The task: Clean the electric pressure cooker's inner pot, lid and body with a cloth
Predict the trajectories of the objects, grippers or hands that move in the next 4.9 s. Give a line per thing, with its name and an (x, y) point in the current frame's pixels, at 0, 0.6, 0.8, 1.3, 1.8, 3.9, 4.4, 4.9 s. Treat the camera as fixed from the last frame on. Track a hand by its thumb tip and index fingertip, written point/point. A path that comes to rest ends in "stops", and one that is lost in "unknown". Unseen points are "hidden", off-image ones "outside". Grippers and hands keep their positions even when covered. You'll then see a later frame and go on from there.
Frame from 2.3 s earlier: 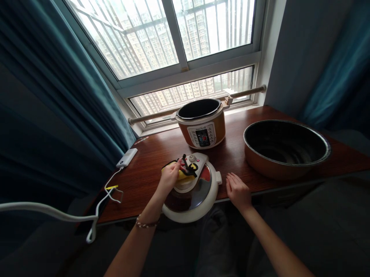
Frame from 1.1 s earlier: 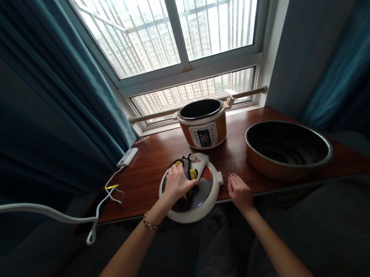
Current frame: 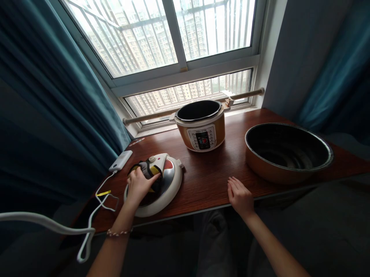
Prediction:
yellow and grey cleaning cloth: (148, 171) (149, 133) (191, 112) (201, 125) (206, 139) (188, 117) (176, 135) (202, 144)
gold and white pressure cooker body: (201, 127) (201, 127) (201, 127) (200, 126) (200, 136) (205, 148) (206, 149) (203, 145)
left hand: (158, 173)/(140, 168) (148, 134)/(140, 127) (190, 111)/(188, 108) (204, 124)/(195, 123) (208, 137)/(197, 136) (190, 121)/(193, 121) (179, 135)/(178, 138) (195, 132)/(200, 137)
right hand: (230, 186)/(226, 180) (230, 186)/(226, 180) (230, 186)/(225, 180) (229, 186)/(225, 179) (228, 187)/(225, 180) (217, 145)/(211, 142) (217, 145)/(210, 142) (200, 126)/(194, 124)

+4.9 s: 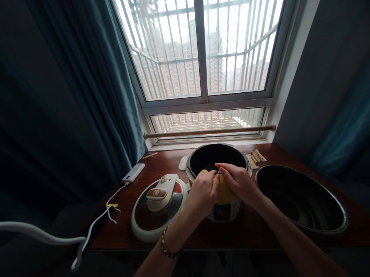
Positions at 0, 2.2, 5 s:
yellow and grey cleaning cloth: (221, 188) (232, 181) (213, 180)
left hand: (217, 176)/(219, 178) (194, 160)/(191, 154) (209, 182)/(215, 179)
right hand: (221, 171)/(215, 166) (216, 185)/(221, 186) (231, 182)/(226, 182)

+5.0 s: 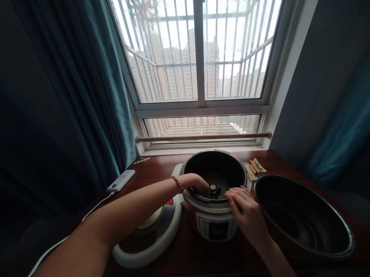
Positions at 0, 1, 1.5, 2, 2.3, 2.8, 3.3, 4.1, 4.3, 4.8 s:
yellow and grey cleaning cloth: (209, 192) (203, 192) (212, 184) (218, 178) (210, 168) (240, 169) (211, 199) (190, 177) (191, 168) (210, 159)
left hand: (205, 195)/(211, 192) (188, 164)/(188, 159) (184, 165)/(186, 160) (185, 166)/(186, 161) (186, 165)/(187, 162) (187, 165)/(188, 162) (184, 165)/(186, 160) (195, 181)/(194, 188) (192, 171)/(192, 175) (201, 159)/(213, 152)
right hand: (230, 198)/(225, 198) (203, 198)/(201, 201) unknown

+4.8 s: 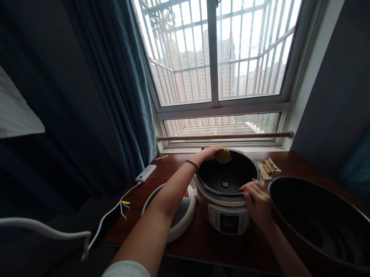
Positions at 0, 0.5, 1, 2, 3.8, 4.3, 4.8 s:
yellow and grey cleaning cloth: (222, 156) (199, 160) (201, 179) (233, 194) (220, 148) (242, 154) (241, 180)
left hand: (213, 156)/(225, 150) (193, 163)/(198, 160) (195, 192)/(199, 181) (209, 193)/(212, 185) (219, 196)/(222, 185) stops
right hand: (246, 190)/(241, 193) (246, 190)/(241, 194) (246, 189)/(240, 192) (245, 206)/(240, 196) (222, 146)/(221, 147) (247, 156)/(244, 156) (248, 188)/(244, 187)

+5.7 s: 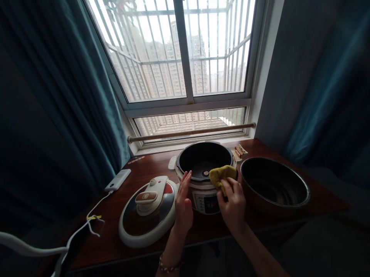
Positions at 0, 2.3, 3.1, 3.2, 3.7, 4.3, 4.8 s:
yellow and grey cleaning cloth: (222, 176) (181, 156) (182, 188) (184, 185) (191, 178) (215, 226) (212, 225)
gold and white pressure cooker body: (206, 178) (206, 178) (208, 177) (208, 174) (209, 164) stops
left hand: (188, 200)/(191, 176) (175, 159)/(176, 156) (193, 200)/(190, 198) (193, 195)/(191, 194) (198, 186)/(196, 185) (202, 218)/(213, 214) (209, 221)/(206, 213)
right hand: (222, 189)/(219, 180) (231, 237)/(222, 227) (215, 197)/(232, 179) (215, 193)/(231, 176) (217, 182)/(230, 168) (225, 216)/(222, 215) (223, 231)/(220, 225)

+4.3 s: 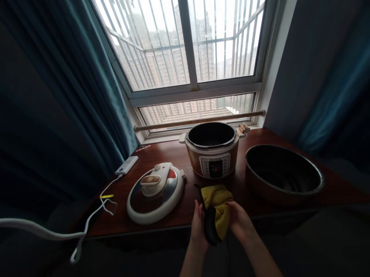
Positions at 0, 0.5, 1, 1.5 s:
yellow and grey cleaning cloth: (216, 209) (212, 208) (210, 191) (209, 178)
left hand: (203, 200)/(214, 197) (209, 204)/(207, 196) (200, 188)/(204, 201) (203, 191)/(204, 204)
right hand: (227, 200)/(223, 199) (224, 213)/(221, 208) unknown

